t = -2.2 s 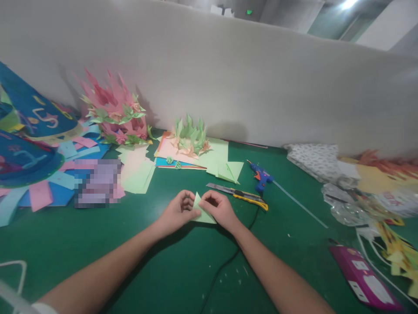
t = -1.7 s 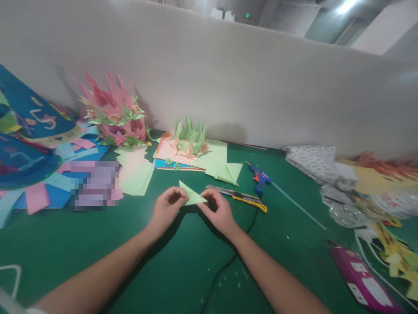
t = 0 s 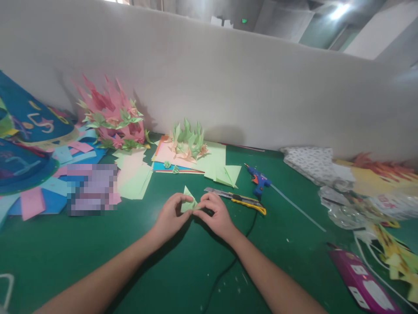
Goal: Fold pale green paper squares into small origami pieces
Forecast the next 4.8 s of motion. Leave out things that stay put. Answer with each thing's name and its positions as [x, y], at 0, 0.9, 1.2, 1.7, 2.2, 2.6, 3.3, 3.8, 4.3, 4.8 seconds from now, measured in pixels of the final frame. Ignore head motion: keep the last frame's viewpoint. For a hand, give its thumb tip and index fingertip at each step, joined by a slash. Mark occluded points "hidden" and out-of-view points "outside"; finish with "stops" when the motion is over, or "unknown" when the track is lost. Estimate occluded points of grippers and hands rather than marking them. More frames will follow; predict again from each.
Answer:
pale green folded paper: [189, 201] [191, 201] [191, 200] [192, 200] [194, 205] [197, 211] [195, 211] [192, 208] [193, 210] [192, 213]
left hand: [192, 209]/[193, 201] [194, 210]/[197, 205] [193, 209]/[195, 206] [195, 211]/[196, 208] [194, 210]/[194, 206] [194, 211]/[195, 206] [195, 210]/[195, 207] [194, 207]/[187, 198] [194, 210]/[185, 197] [192, 214]/[188, 199]
right hand: [195, 211]/[195, 212] [196, 208]/[199, 213] [196, 208]/[200, 210] [196, 209]/[198, 209] [196, 209]/[202, 214] [199, 205]/[203, 214] [198, 207]/[201, 215] [193, 214]/[200, 219] [193, 218]/[203, 223] [191, 222]/[205, 223]

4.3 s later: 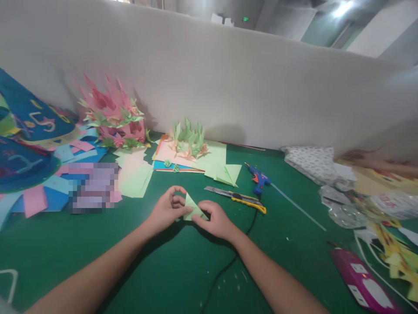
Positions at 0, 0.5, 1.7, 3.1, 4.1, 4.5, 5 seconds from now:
left hand: [193, 208]/[185, 195] [191, 212]/[188, 198] [192, 203]/[184, 204] [193, 206]/[188, 200] [190, 202]/[185, 194] [192, 203]/[186, 196] [195, 213]/[190, 202]
right hand: [193, 216]/[203, 221] [191, 220]/[205, 221] [197, 209]/[197, 205] [198, 211]/[196, 214] [198, 207]/[200, 200] [197, 207]/[201, 211] [197, 207]/[199, 212]

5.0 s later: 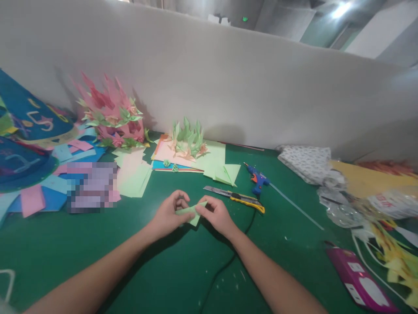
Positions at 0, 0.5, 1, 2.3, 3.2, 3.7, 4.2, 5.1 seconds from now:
pale green folded paper: [193, 213] [195, 213] [195, 207] [197, 214] [198, 211] [192, 206] [193, 207] [190, 204]
left hand: [194, 212]/[189, 201] [195, 215]/[190, 205] [195, 204]/[191, 209] [197, 213]/[189, 218] [198, 212]/[195, 212] [192, 202]/[185, 195] [193, 206]/[184, 196] [191, 200]/[190, 197]
right hand: [196, 207]/[198, 211] [197, 205]/[199, 210] [200, 201]/[203, 205] [194, 211]/[199, 218] [201, 203]/[201, 213] [196, 207]/[200, 215] [196, 207]/[199, 215] [199, 205]/[199, 196]

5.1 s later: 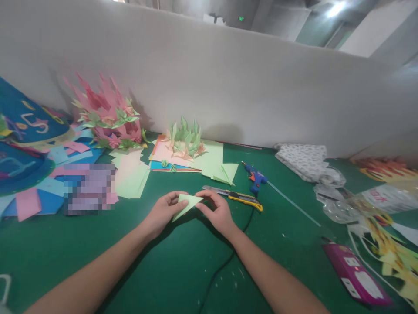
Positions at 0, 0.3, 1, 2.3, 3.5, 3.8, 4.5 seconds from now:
pale green folded paper: [187, 204] [190, 204] [190, 208] [189, 217] [189, 219] [190, 221] [189, 216]
left hand: [188, 200]/[188, 197] [190, 201]/[188, 203] [191, 206]/[189, 203] [191, 203]/[192, 205] [191, 203]/[193, 206] [192, 204]/[192, 209] [190, 201]/[192, 204]
right hand: [197, 205]/[197, 196] [198, 204]/[199, 197] [199, 207]/[196, 203] [197, 209]/[190, 206] [197, 208]/[191, 204] [198, 208]/[192, 207] [196, 209]/[187, 202]

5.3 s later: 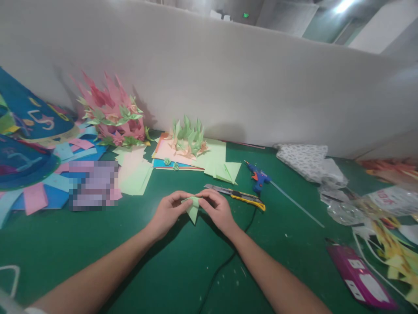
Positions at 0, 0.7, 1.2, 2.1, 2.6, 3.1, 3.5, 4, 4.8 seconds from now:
pale green folded paper: [193, 209] [195, 211] [195, 212] [194, 212] [195, 215] [195, 219] [196, 218] [191, 202] [189, 195]
left hand: [194, 200]/[194, 198] [196, 204]/[195, 202] [194, 201]/[193, 202] [192, 200]/[188, 196] [195, 205]/[193, 204] [196, 208]/[193, 209] [194, 204]/[193, 208] [193, 201]/[190, 195] [188, 195]/[188, 195]
right hand: [200, 200]/[197, 198] [199, 201]/[197, 203] [198, 201]/[197, 203] [196, 205]/[201, 213] [197, 205]/[199, 211] [197, 206]/[197, 210] [196, 207]/[197, 211] [196, 207]/[201, 197] [198, 205]/[201, 204]

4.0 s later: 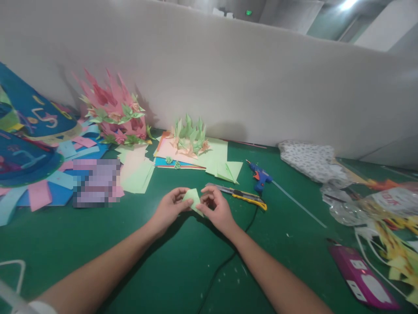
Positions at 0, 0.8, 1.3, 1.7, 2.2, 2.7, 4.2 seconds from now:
left hand: [195, 200]/[192, 194] [190, 193]/[190, 193] [190, 194]/[189, 194] [192, 195]/[189, 199] [193, 196]/[187, 193] [193, 201]/[194, 197] [195, 204]/[198, 198]
right hand: [197, 205]/[202, 195] [200, 204]/[202, 202] [200, 202]/[202, 204] [198, 206]/[200, 206] [196, 208]/[195, 207] [196, 207]/[195, 207] [196, 204]/[200, 204]

